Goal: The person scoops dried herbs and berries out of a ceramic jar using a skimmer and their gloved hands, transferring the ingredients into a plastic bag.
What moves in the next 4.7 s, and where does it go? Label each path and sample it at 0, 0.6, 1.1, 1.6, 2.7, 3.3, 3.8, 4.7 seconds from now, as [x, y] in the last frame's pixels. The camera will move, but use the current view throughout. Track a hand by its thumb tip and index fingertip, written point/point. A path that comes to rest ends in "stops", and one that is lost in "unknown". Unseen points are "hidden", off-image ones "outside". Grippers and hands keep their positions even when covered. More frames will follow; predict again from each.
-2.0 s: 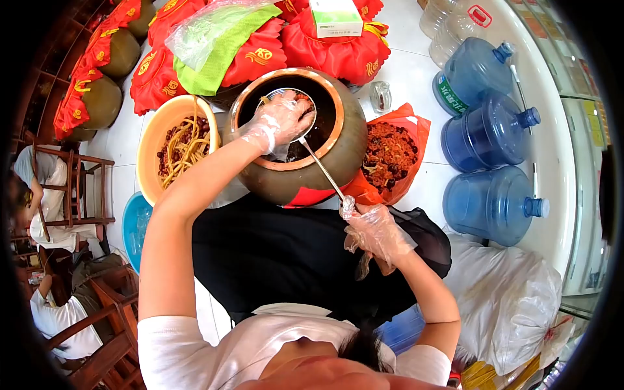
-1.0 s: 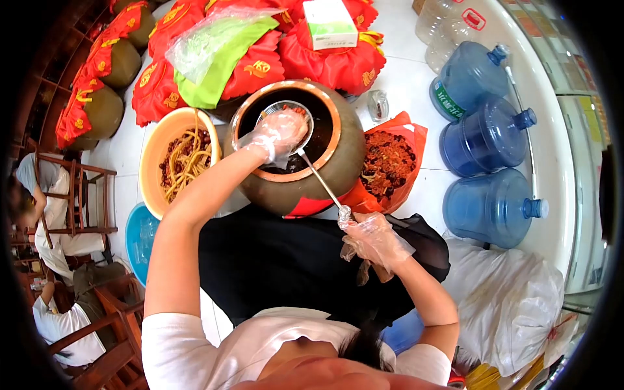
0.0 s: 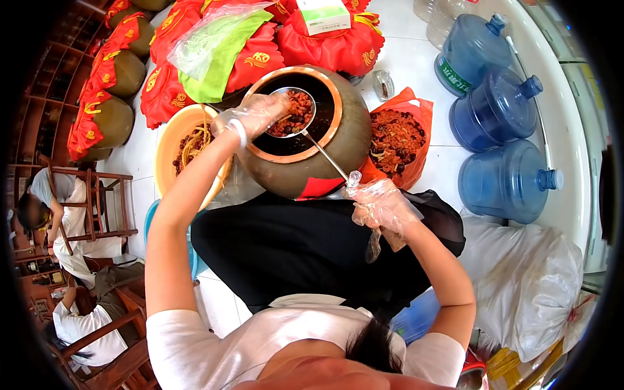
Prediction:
clump of soaked red berries and herbs: [293, 112] [296, 103] [295, 98] [300, 100] [307, 103] [304, 95] [304, 94] [289, 110]
left hand: [289, 106]/[286, 108] [305, 119]/[282, 106] [305, 105]/[282, 91] [304, 109]/[295, 98] [310, 112]/[310, 95] [310, 105]/[302, 106] [309, 104]/[299, 108] [290, 83]/[292, 84]
right hand: [350, 189]/[355, 202] [348, 191]/[352, 200] [346, 194]/[347, 200] [349, 191]/[347, 201] [344, 193]/[343, 200] [343, 195]/[340, 197] [343, 196]/[339, 194] [346, 192]/[349, 203]

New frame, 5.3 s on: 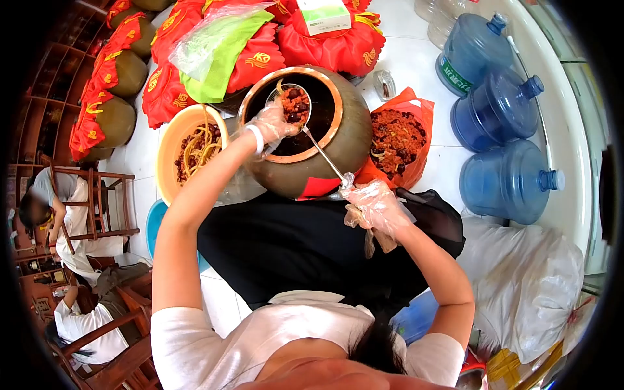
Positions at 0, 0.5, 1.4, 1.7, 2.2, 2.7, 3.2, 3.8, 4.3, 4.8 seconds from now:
wire skimmer with wooden handle: [325, 154] [328, 152] [327, 151] [327, 151] [326, 151] [328, 153] [330, 154] [332, 159] [335, 165] [335, 165]
clump of soaked red berries and herbs: [293, 105] [300, 97] [304, 98] [303, 97] [303, 97] [304, 98] [292, 111] [305, 106] [310, 114] [310, 103]
left hand: [294, 127]/[288, 102] [307, 107]/[290, 97] [308, 108]/[295, 105] [307, 108]/[296, 104] [306, 108]/[297, 107] [304, 109]/[294, 104] [274, 98]/[274, 99] [307, 102]/[299, 87] [311, 121]/[312, 103] [311, 115]/[310, 109]
right hand: [344, 193]/[348, 204] [351, 188]/[351, 196] [352, 186]/[349, 194] [352, 187]/[350, 194] [353, 185]/[347, 193] [354, 186]/[351, 193] [357, 191]/[356, 200] [359, 200]/[358, 207] [358, 205]/[357, 215] [355, 205]/[357, 215]

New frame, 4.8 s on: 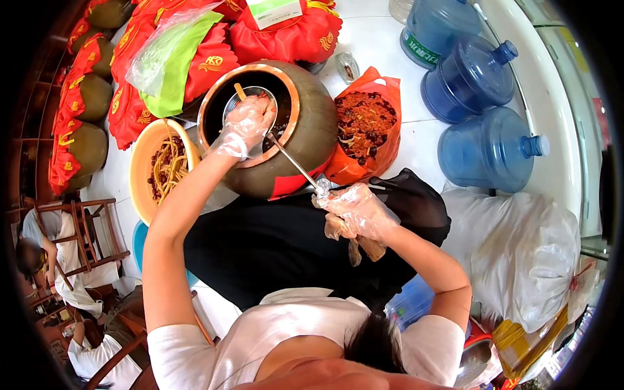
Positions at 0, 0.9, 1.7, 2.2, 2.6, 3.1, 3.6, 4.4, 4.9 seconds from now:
clump of soaked red berries and herbs: [261, 101] hidden hidden hidden hidden [251, 130] [250, 116] [260, 114] [260, 115]
left hand: [267, 113]/[266, 106] [267, 108]/[262, 100] [274, 109]/[268, 101] [270, 106]/[264, 110] [265, 108]/[261, 110] [263, 104]/[261, 102] [250, 134]/[247, 111] [256, 133]/[251, 106] [272, 135]/[258, 100]
right hand: [321, 203]/[325, 212] [323, 202]/[325, 209] [318, 205]/[326, 217] [314, 204]/[316, 209] [316, 206]/[312, 204] [317, 209]/[324, 214] [317, 204]/[322, 211] [321, 204]/[329, 215] [327, 202]/[326, 209]

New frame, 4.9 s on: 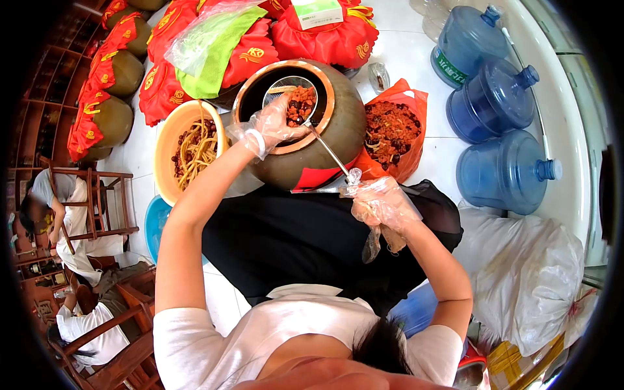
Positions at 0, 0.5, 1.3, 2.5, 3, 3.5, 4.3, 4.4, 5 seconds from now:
wire skimmer with wooden handle: [329, 150] [328, 148] [328, 146] [328, 144] [331, 145] [330, 157] [458, 163] [454, 166] [445, 180]
clump of soaked red berries and herbs: [299, 105] [301, 101] [304, 95] [304, 95] [303, 95] [288, 103] [417, 108] [419, 115] [416, 129]
orange plastic bag of herbs: [393, 133] [393, 133] [393, 133] [393, 133] [393, 133] [393, 133] [393, 133] [393, 133] [401, 149]
left hand: [306, 127]/[297, 93] [306, 115]/[300, 95] [309, 105]/[297, 107] [307, 110]/[294, 109] [305, 98]/[289, 85] [264, 71]/[269, 69] [337, 79]/[340, 77] [375, 104]/[376, 103] [385, 175]/[384, 169]
right hand: [354, 191]/[351, 198] [355, 188]/[351, 196] [353, 188]/[351, 197] [353, 187]/[355, 195] [360, 179]/[354, 189] [360, 190]/[354, 202] [482, 199]/[476, 211] [475, 203]/[470, 212] [453, 219]/[453, 220]

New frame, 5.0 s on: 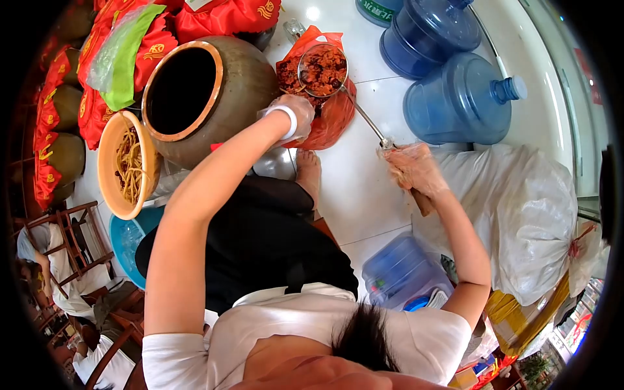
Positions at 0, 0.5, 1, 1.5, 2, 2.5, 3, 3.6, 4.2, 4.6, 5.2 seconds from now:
wire skimmer with wooden handle: [364, 115] [355, 129] [341, 144] [346, 154] [348, 144] [332, 141] [358, 125] [225, 101] [213, 118] [210, 121] [207, 120]
clump of soaked red berries and herbs: [323, 69] [313, 78] [304, 87] [306, 96] hidden hidden hidden hidden hidden hidden hidden
orange plastic bag of herbs: [320, 97] [318, 93] [316, 92] [315, 90] [312, 88] [308, 89] [302, 88] [287, 79] [313, 80] [315, 85] [311, 78]
left hand: [299, 128]/[299, 123] [292, 141]/[293, 138] [297, 139]/[300, 136] [305, 144]/[308, 145] [303, 144]/[306, 144] [303, 152]/[303, 149] [304, 119]/[298, 115] [179, 84]/[185, 80] [167, 96]/[174, 95] [170, 92]/[173, 93] [171, 87]/[173, 88]
right hand: [385, 160]/[387, 161] [373, 172]/[374, 176] [352, 191]/[356, 187] [352, 205]/[360, 200] [362, 197]/[371, 184] [350, 190]/[351, 193] [366, 181]/[367, 186] [275, 149]/[282, 137] [297, 109]/[286, 87] [295, 97]/[293, 90] [302, 102]/[301, 104]

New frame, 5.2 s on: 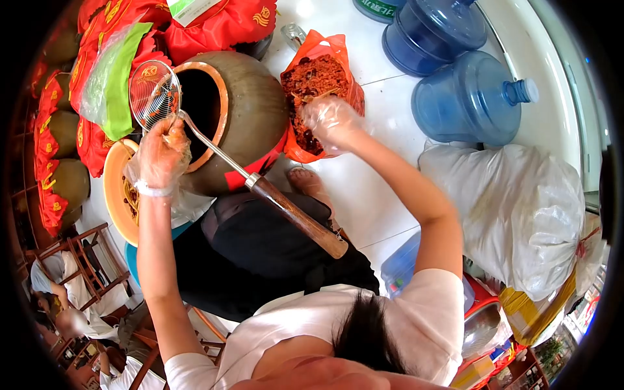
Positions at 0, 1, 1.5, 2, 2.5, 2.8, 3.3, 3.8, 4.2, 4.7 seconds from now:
wire skimmer with wooden handle: [217, 150] [217, 155] [216, 153] [221, 134] [225, 103] [215, 106] [173, 115] [179, 91] [176, 120] hidden
orange plastic bag of herbs: [321, 92] [326, 96] [323, 94] [318, 110] stops
left hand: [172, 119]/[175, 120] [173, 123]/[177, 124] [167, 113]/[169, 116] [164, 98]/[172, 99] [162, 98]/[173, 92] [177, 97]/[177, 97] [137, 126]/[148, 123] [118, 138]/[127, 131] [117, 140]/[127, 133] [110, 146]/[117, 139]
right hand: [314, 120]/[313, 122] [305, 148]/[308, 154] [295, 139]/[296, 137] [320, 124]/[306, 109] [289, 76]/[293, 86] [244, 171]/[260, 144] [199, 114]/[213, 96] [195, 101]/[197, 100] [214, 108]/[195, 95] [212, 102]/[209, 97]

